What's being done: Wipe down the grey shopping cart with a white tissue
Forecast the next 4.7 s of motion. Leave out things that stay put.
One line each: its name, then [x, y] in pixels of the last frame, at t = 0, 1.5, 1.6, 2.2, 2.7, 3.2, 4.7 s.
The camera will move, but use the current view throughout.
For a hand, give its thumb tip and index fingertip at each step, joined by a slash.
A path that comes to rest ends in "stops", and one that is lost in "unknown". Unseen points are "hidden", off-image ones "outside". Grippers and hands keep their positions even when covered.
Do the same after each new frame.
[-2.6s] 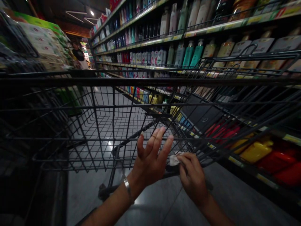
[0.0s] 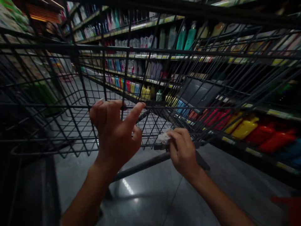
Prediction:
grey wire shopping cart: [150, 94] [172, 97] [173, 97] [168, 96] [167, 102] [164, 99] [166, 98]
white tissue: [164, 137] [206, 121] [198, 126] [205, 127] [187, 149] [186, 139] [209, 142]
left hand: [133, 124]/[145, 105] [138, 124]/[147, 105] [138, 124]/[147, 105] [138, 128]/[147, 105] [148, 146]/[150, 133] [144, 144]/[147, 138] [145, 145]/[147, 140]
right hand: [173, 137]/[165, 133] [212, 127]/[204, 124] [203, 132]/[196, 129] [209, 135]/[201, 133] [194, 150]/[186, 148] [196, 139]/[188, 138] [212, 146]/[205, 142]

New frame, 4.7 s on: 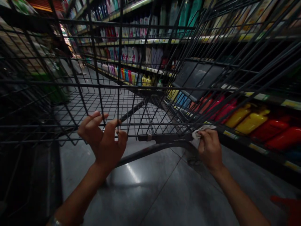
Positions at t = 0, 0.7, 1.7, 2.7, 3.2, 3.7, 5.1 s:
grey wire shopping cart: [146, 78] [152, 79] [179, 80] [166, 82] [154, 78] [142, 84] [150, 85]
white tissue: [199, 133] [200, 133] [223, 150] [180, 154] [174, 151] [121, 136] [132, 127]
left hand: [120, 130]/[121, 124] [125, 133]/[125, 129] [166, 136]/[170, 132] [145, 139]/[156, 129] [122, 146]/[132, 137] [107, 136]/[114, 130] [102, 138]/[111, 129]
right hand: [202, 137]/[194, 133] [209, 136]/[201, 134] [235, 158]/[228, 151] [186, 161]/[176, 157] [178, 156]/[170, 153] [129, 142]/[118, 138] [129, 138]/[122, 135]

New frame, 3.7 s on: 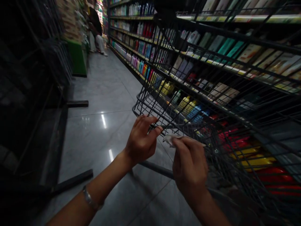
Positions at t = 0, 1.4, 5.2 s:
grey wire shopping cart: [212, 104] [219, 107] hidden
white tissue: [171, 140] [192, 138] [217, 168]
left hand: [152, 133]/[162, 130] [146, 133]/[160, 129] unknown
right hand: [178, 148]/[170, 141] [187, 147]/[177, 140] [219, 167]/[220, 170]

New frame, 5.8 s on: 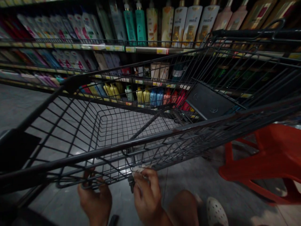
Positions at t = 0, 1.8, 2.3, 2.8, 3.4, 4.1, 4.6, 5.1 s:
grey wire shopping cart: [150, 126] hidden hidden hidden [181, 104] [179, 105] [190, 108] [207, 102]
white tissue: [139, 171] [210, 146] [216, 139] [300, 133] [230, 118] [253, 127] [283, 150] [186, 147]
right hand: [140, 183]/[132, 176] [211, 146]/[212, 145] [219, 140]/[218, 145] outside [246, 123]/[221, 116] [267, 128]/[249, 132] [299, 149]/[273, 151] [208, 154]/[188, 144]

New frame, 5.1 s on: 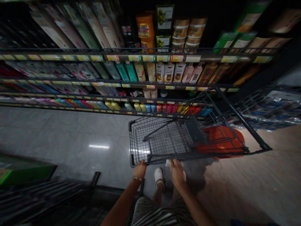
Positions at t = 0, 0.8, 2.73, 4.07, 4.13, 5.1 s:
grey wire shopping cart: [179, 135] [182, 132] [176, 134] [177, 132] [176, 132] [171, 132]
white tissue: [168, 163] [175, 158] [184, 157] [165, 158] [165, 158] [159, 158]
left hand: [148, 169]/[146, 164] [150, 161]/[148, 158] [133, 149]/[135, 147] [149, 156]/[151, 156] [149, 156]/[151, 156] [142, 150]/[147, 151]
right hand: [174, 165]/[169, 161] [179, 161]/[173, 159] [184, 157]/[183, 155] [166, 157]/[164, 157] [169, 158]/[167, 157] [158, 157]/[157, 157]

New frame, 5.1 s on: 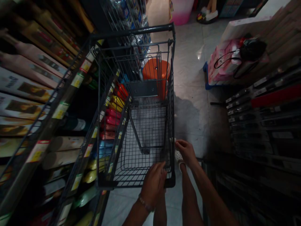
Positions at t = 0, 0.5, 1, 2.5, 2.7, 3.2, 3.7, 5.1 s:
grey wire shopping cart: [141, 119] [138, 119] [139, 118] [149, 120] [149, 120] [152, 120] [158, 124] [155, 120]
white tissue: [175, 142] [169, 162] [161, 187] [153, 195] [178, 184] [165, 190] [166, 196] [145, 207]
left hand: [164, 172]/[166, 162] [142, 192]/[145, 184] [146, 192]/[147, 187] [133, 200]/[134, 190] [133, 199]/[135, 190] [138, 198]/[139, 189] [148, 208]/[151, 196] [133, 177]/[137, 169]

